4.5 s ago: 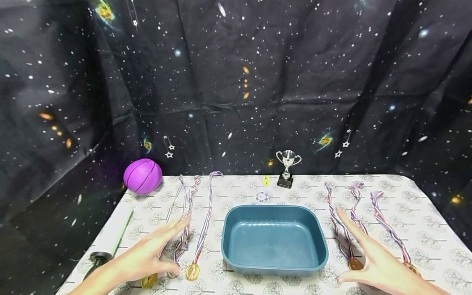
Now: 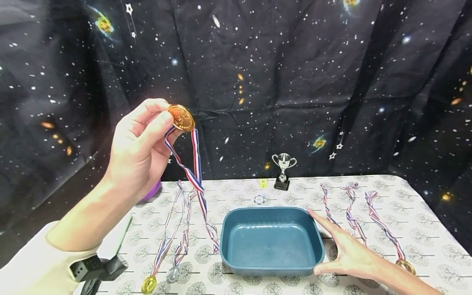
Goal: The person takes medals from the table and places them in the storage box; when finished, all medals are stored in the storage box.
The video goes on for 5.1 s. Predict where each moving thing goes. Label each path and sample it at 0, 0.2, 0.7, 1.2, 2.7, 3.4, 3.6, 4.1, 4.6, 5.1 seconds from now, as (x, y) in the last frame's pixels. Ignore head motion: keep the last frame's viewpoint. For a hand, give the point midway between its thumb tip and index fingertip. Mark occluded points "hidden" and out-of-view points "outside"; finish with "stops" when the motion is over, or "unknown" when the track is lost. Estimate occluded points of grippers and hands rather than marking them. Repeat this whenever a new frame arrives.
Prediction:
bronze medal with striped ribbon: (181, 118) (182, 113) (195, 121) (215, 145) (276, 223) (286, 232) (288, 233) (293, 231) stops
left hand: (174, 114) (175, 110) (187, 117) (206, 142) (272, 216) (279, 228) (281, 230) (286, 230) stops

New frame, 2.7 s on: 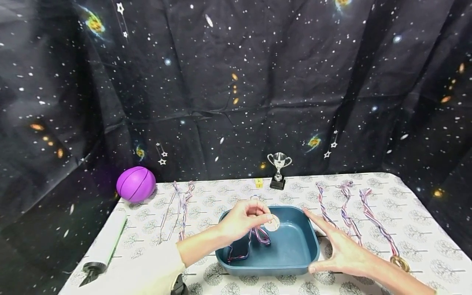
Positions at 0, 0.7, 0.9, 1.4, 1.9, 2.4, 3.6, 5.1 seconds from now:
bronze medal with striped ribbon: (271, 222) (282, 232) (284, 232) (289, 230) stops
left hand: (267, 216) (275, 227) (277, 229) (282, 229) (283, 228) (284, 231) (258, 218) (225, 232)

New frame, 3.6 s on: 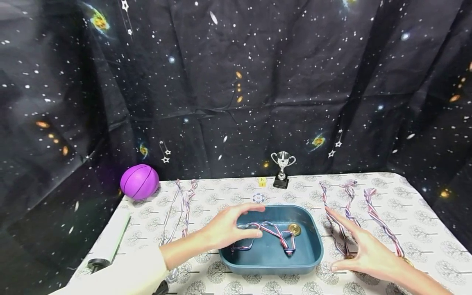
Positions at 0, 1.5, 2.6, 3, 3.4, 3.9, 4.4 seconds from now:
bronze medal with striped ribbon: hidden (352, 263) (349, 231) (342, 194) (326, 167) (295, 154) (268, 171)
left hand: (261, 218) (228, 231) stops
right hand: (323, 234) (341, 260) (339, 227) (334, 191) (318, 166) (285, 154) (259, 172)

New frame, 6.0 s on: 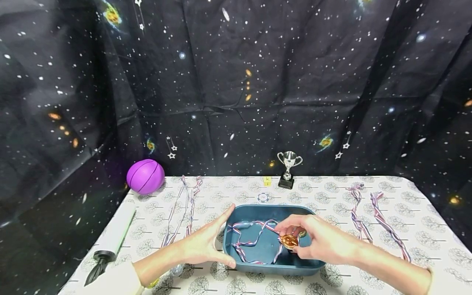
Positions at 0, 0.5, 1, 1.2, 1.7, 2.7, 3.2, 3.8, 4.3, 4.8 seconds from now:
bronze medal with striped ribbon: (289, 241) (300, 233) (299, 230) (298, 229) (295, 229) stops
right hand: (279, 238) (292, 229) (292, 226) (291, 226) (286, 224) (292, 214) (306, 219) (312, 235) stops

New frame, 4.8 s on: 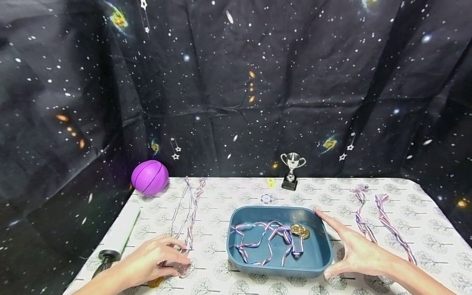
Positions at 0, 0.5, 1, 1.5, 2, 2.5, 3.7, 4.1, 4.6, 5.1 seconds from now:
silver medal with striped ribbon: (183, 271) (188, 273) (192, 271) (198, 239) (194, 186) (192, 154) (221, 125) (233, 151) (259, 204) (288, 225)
left hand: (184, 265) (186, 266) (188, 264) (192, 237) (188, 189) (186, 160) (214, 133) (226, 158) (251, 205) (277, 223)

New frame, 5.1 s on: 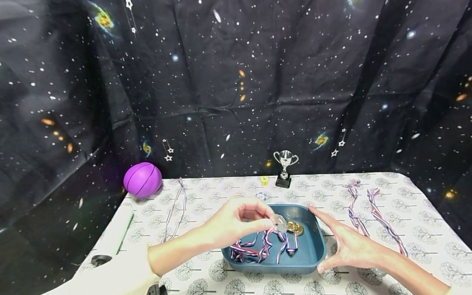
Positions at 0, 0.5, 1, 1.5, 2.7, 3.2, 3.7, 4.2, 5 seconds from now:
silver medal with striped ribbon: (280, 223) (290, 223) (285, 223) stops
left hand: (270, 221) (279, 221) (276, 223) (275, 225) (245, 211) (222, 224) (226, 232) stops
right hand: (307, 233) (306, 233) (306, 232) (306, 232) (342, 230) (366, 247) (372, 261) (369, 260) (367, 259)

